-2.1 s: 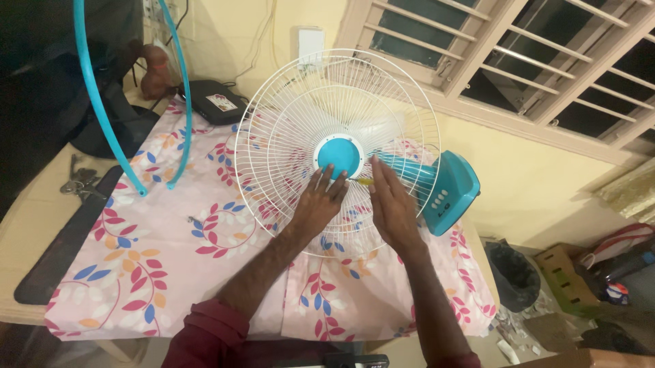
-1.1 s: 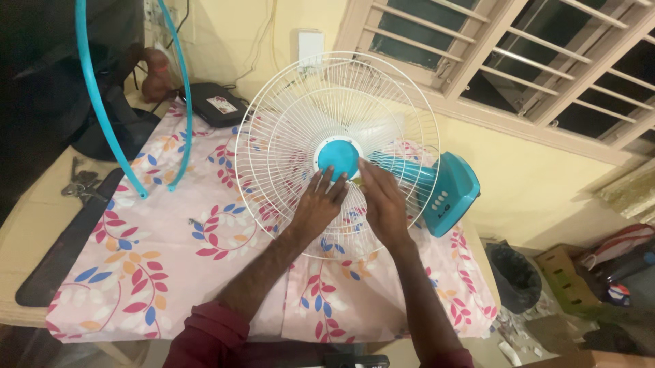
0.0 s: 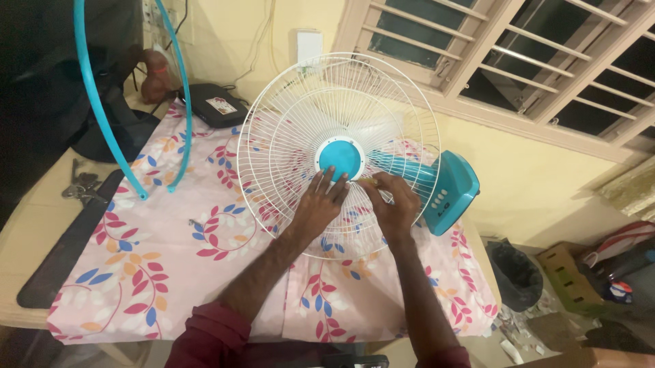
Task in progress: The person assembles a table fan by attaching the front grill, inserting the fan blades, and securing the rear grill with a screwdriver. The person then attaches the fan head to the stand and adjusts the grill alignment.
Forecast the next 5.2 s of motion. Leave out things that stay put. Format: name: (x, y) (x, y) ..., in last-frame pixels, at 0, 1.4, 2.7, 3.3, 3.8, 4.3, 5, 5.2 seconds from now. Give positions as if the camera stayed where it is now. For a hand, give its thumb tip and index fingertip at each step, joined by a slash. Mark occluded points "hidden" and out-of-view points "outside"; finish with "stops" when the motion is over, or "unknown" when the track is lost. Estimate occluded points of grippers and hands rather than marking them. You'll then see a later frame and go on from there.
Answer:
white wire front fan grill with blue centre cap: (340, 159) (340, 161) (344, 161) (347, 158) (347, 158) (353, 156) stops
small yellow-handled screwdriver: (369, 182) (230, 225) (368, 172) (360, 175) (352, 166) (362, 166) (353, 182) (353, 180)
left hand: (335, 200)/(345, 184) (339, 197)/(343, 186) (335, 203)/(346, 184) (336, 204)/(347, 187) (330, 202)/(338, 180) (343, 211)/(319, 173) stops
right hand: (364, 183)/(374, 176) (232, 220)/(218, 211) (341, 160)/(341, 153) (338, 169)/(339, 163) (341, 161)/(342, 153) (343, 161)/(343, 155) (337, 175)/(338, 169) (336, 175)/(337, 168)

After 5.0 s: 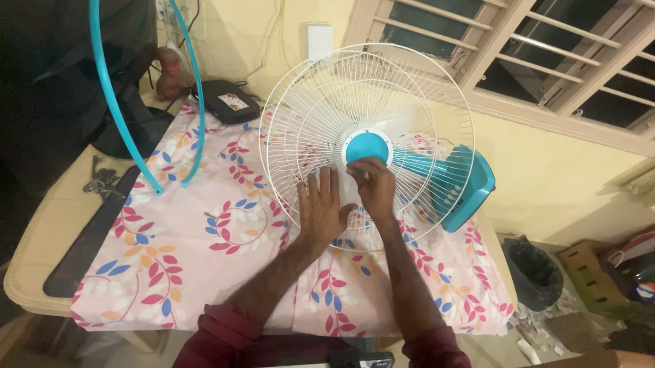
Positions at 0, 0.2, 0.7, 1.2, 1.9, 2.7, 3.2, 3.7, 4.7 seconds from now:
small yellow-handled screwdriver: (366, 176) (366, 175) (364, 171) (364, 168) (368, 164) (364, 177) (385, 186) (378, 187) (365, 188)
left hand: (355, 204)/(331, 168) (354, 204)/(332, 168) (354, 204)/(331, 167) (354, 204)/(331, 167) (354, 205)/(332, 167) (354, 203)/(331, 167) (354, 205)/(330, 168) (353, 205)/(330, 168) (274, 147)/(277, 149)
right hand: (350, 169)/(351, 163) (349, 169)/(350, 162) (348, 165)/(352, 162) (346, 164)/(352, 161) (347, 164)/(351, 161) (370, 164)/(365, 158) (384, 186)/(385, 182) (397, 186)/(394, 186) (355, 184)/(369, 172)

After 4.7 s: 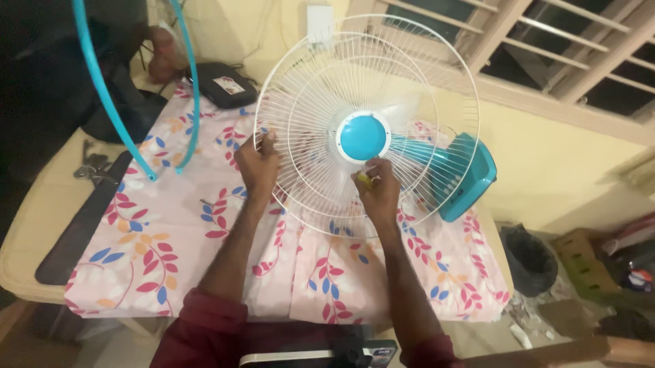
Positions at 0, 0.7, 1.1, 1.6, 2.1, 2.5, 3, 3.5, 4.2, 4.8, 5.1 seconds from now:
white wire front fan grill with blue centre cap: (363, 136) (351, 114) (339, 132) (357, 94) (361, 100) (355, 111) (346, 141) (342, 147) (406, 97) (359, 148) (356, 165)
small yellow-handled screwdriver: (364, 180) (381, 204) (436, 189) (494, 170) hidden hidden hidden hidden hidden hidden (467, 172)
left hand: (272, 136)/(276, 139) (232, 115)/(236, 116) (195, 117)/(197, 100) (204, 83)/(212, 85) (238, 80)/(233, 57) (231, 78)/(225, 51) (233, 119)/(237, 91) (231, 126)/(234, 99) (259, 67)/(260, 62) (248, 124)/(273, 140) (270, 189)/(273, 181)
right hand: (355, 176)/(369, 164) (367, 181)/(383, 170) (417, 171)/(428, 173) (479, 139)/(469, 138) (484, 124)/(494, 101) (476, 124)/(486, 102) (443, 154)/(456, 137) (440, 153)/(452, 139) (530, 108)/(564, 89) (455, 147)/(457, 136) (448, 161)/(450, 153)

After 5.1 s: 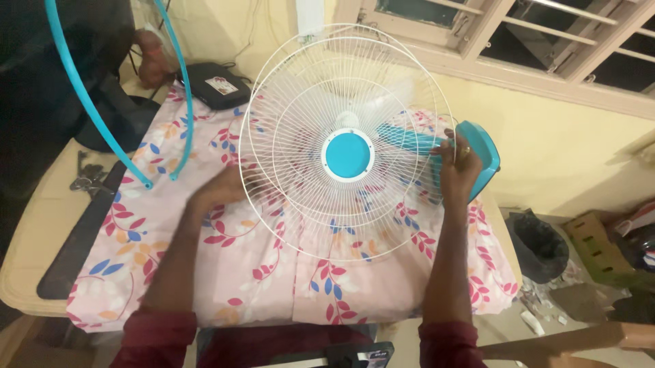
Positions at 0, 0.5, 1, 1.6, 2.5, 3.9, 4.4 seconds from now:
small yellow-handled screwdriver: (464, 152) (459, 153) (441, 161) (354, 188) (341, 173) (337, 163) (320, 173)
left hand: (262, 185)/(265, 175) (253, 177)/(254, 169) (301, 169)/(313, 166) (317, 172)/(316, 152) (287, 143)/(274, 137) (240, 145)/(235, 130) (241, 143)/(235, 129)
right hand: (443, 142)/(445, 133) (443, 146)/(444, 141) (434, 153)/(443, 148) (346, 173)/(348, 164) (332, 167)/(330, 159) (322, 160)/(322, 158) (320, 164)/(321, 165)

